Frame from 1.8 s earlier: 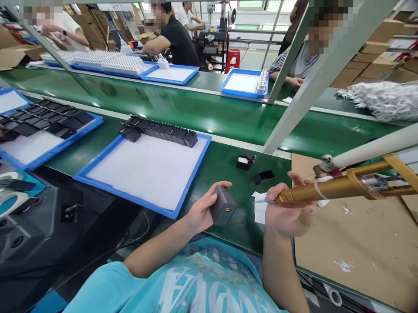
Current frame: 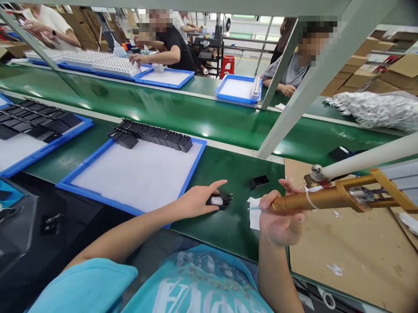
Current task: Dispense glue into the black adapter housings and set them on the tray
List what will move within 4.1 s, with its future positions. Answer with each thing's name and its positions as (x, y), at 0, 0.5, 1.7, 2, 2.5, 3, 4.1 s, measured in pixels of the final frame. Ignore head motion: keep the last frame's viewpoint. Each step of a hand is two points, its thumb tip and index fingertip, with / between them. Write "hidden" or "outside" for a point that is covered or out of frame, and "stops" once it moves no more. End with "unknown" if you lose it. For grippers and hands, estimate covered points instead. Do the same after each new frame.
gold glue dispenser: (320, 199) (317, 200) (303, 197) (295, 198) (301, 194) (313, 197) (318, 198)
black adapter housing: (217, 201) (217, 210) (221, 211) (226, 213) (219, 206) (221, 201) (222, 211)
left hand: (218, 208)/(226, 181) (216, 202)/(221, 199) (227, 218)/(226, 203) (233, 217)/(233, 201) (223, 212)/(225, 197) (224, 202)/(231, 192) (228, 214)/(232, 204)
right hand: (298, 212)/(293, 190) (294, 213)/(294, 188) (282, 211)/(276, 180) (277, 212)/(263, 187) (289, 216)/(278, 181) (300, 215)/(290, 186) (302, 214)/(296, 188)

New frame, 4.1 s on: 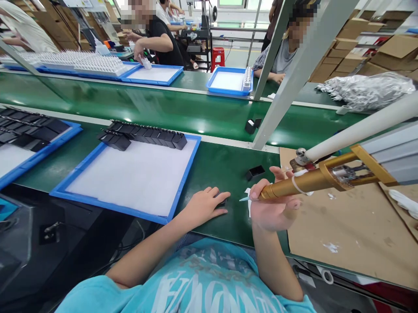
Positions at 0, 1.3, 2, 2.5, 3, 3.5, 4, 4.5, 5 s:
gold glue dispenser: (309, 181) (290, 181) (291, 169) (303, 165) (323, 170) (319, 188) (306, 193) (291, 192) (279, 190)
black adapter housing: (220, 203) (201, 199) (120, 136) (128, 145) stops
black adapter housing: (251, 126) (251, 126) (251, 126) (202, 112) (208, 120) (219, 202) (219, 202) (218, 205) (220, 204)
left hand: (226, 206)/(229, 196) (195, 187)/(206, 180) (131, 139)/(126, 128) (200, 122)/(210, 112) (208, 135)/(205, 127) (222, 214)/(231, 203) (224, 209)/(223, 195) (222, 211)/(221, 199) (227, 209)/(224, 197)
right hand: (295, 198)/(289, 174) (289, 194)/(282, 173) (292, 189)/(280, 168) (295, 195)/(285, 174) (293, 198)/(285, 177) (291, 195)/(287, 176) (280, 195)/(275, 169) (275, 194)/(267, 174) (272, 193)/(264, 168)

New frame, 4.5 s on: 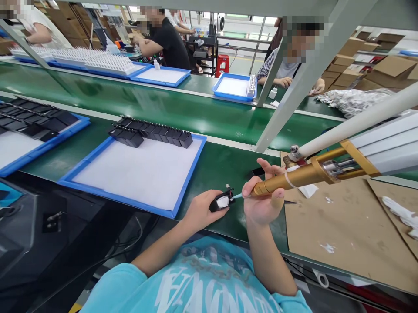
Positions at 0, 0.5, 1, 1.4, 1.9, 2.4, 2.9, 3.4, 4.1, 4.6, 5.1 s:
gold glue dispenser: (300, 177) (290, 174) (286, 175) (298, 173) (331, 167) (324, 153) (323, 131) stops
black adapter housing: (221, 202) (223, 200) (229, 200) (217, 190) (215, 181) (218, 176) (216, 176) (218, 177) (231, 192) (232, 193) (232, 195)
black tweezers: (287, 202) (287, 202) (287, 202) (287, 202) (287, 202) (287, 202) (279, 201) (297, 204) (262, 210) (257, 209) (267, 210)
left hand: (225, 208)/(224, 196) (230, 206)/(227, 194) (236, 206)/(234, 193) (221, 189)/(219, 183) (211, 176)/(223, 182) (214, 170)/(225, 181) (212, 171)/(225, 178) (213, 172)/(227, 179) (232, 195)/(233, 184) (229, 195)/(234, 186) (234, 198)/(234, 186)
right hand: (280, 188)/(273, 170) (278, 187)/(271, 165) (278, 190)/(268, 169) (289, 187)/(285, 168) (295, 176)/(310, 168) (287, 180)/(304, 166) (285, 210)/(279, 202) (294, 211)/(305, 198) (254, 213)/(266, 211) (250, 213)/(259, 210) (260, 212)/(271, 210)

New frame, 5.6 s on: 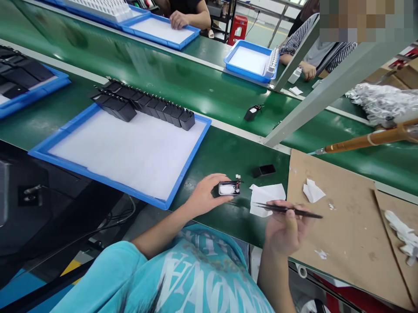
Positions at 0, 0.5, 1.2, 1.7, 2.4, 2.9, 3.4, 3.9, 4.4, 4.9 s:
black adapter housing: (227, 189) (219, 183) (219, 191) (221, 186) (221, 185) (221, 185) (221, 185) (211, 185) (202, 182) (132, 110)
black adapter housing: (251, 113) (251, 113) (251, 113) (215, 90) (225, 102) (208, 97) (219, 100) (237, 143) stops
black adapter housing: (339, 152) (339, 152) (339, 152) (339, 152) (224, 115) (208, 106) (221, 111) (239, 151) (240, 155) (240, 155)
black tweezers: (290, 210) (262, 200) stops
left hand: (231, 197)/(231, 182) (225, 186)/(228, 178) (227, 189)/(230, 189) (229, 193)/(228, 191) (228, 193)/(228, 191) (228, 193)/(229, 191) (228, 192)/(228, 191) (214, 172)/(217, 170) (199, 169)/(208, 164) (143, 116)/(139, 105)
right hand: (289, 210)/(297, 206) (260, 196)/(263, 183) (242, 123)/(244, 113) (216, 99)/(221, 97) (222, 111)/(235, 101) (208, 113)/(212, 96) (216, 117)/(230, 92) (233, 156)/(253, 127) (249, 190)/(247, 174) (278, 200)/(279, 188)

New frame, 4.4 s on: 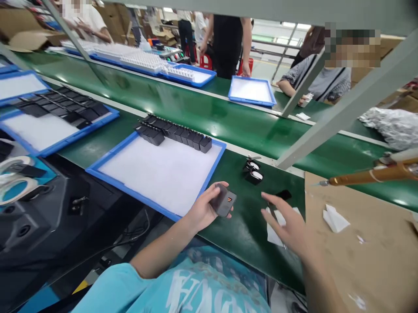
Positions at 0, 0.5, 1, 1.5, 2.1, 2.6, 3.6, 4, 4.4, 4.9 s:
gold glue dispenser: (380, 175) (380, 175) (380, 175) (406, 170) outside outside outside hidden hidden hidden
black adapter housing: (223, 201) (166, 138) stops
black adapter housing: (255, 177) (255, 177) (255, 177) (255, 174) (234, 205) (239, 215) (235, 219) (236, 220) (240, 219) (244, 222)
left hand: (220, 189)/(226, 185) (172, 142)/(170, 133) (248, 185)/(242, 160) (261, 180)/(253, 156) (234, 219)/(250, 191) (237, 227)/(256, 199) (242, 227)/(237, 215) (242, 227)/(237, 214) (246, 226)/(243, 212) (251, 228)/(248, 213)
right hand: (265, 212)/(262, 196) (296, 225)/(297, 213) (367, 190)/outside (356, 175)/(379, 166) (342, 215)/(360, 198) (325, 222)/(328, 197) (341, 239)/(310, 204) (342, 241)/(314, 204) (337, 238)/(308, 199) (339, 242)/(309, 199)

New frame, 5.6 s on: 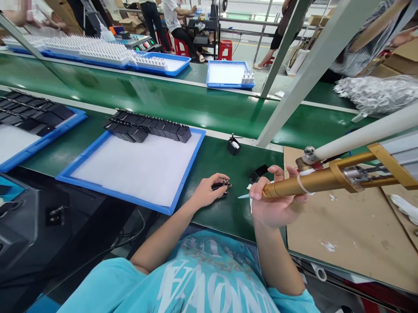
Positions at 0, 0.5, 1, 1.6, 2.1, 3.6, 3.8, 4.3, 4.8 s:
gold glue dispenser: (313, 181) (319, 182) (320, 183) (324, 185) (317, 181) (323, 182) (322, 181) (306, 173) (297, 170)
black adapter housing: (233, 147) (233, 147) (233, 147) (233, 147) (233, 147) (215, 182) (218, 180) (215, 186) (217, 192)
black adapter housing: (220, 186) (225, 191) (220, 192) (215, 192) (184, 172) (147, 135) stops
left hand: (227, 187)/(230, 180) (223, 195)/(230, 180) (227, 195)/(229, 190) (210, 178)/(219, 177) (188, 168)/(186, 156) (217, 196)/(227, 168) (224, 189)/(227, 171) (220, 190)/(216, 177) (224, 198)/(220, 188)
right hand: (306, 191)/(289, 169) (309, 192)/(292, 174) (312, 193)/(294, 174) (316, 197)/(298, 177) (316, 194)/(299, 171) (315, 194)/(299, 176) (316, 193)/(301, 174) (301, 187)/(281, 162) (279, 183)/(266, 160)

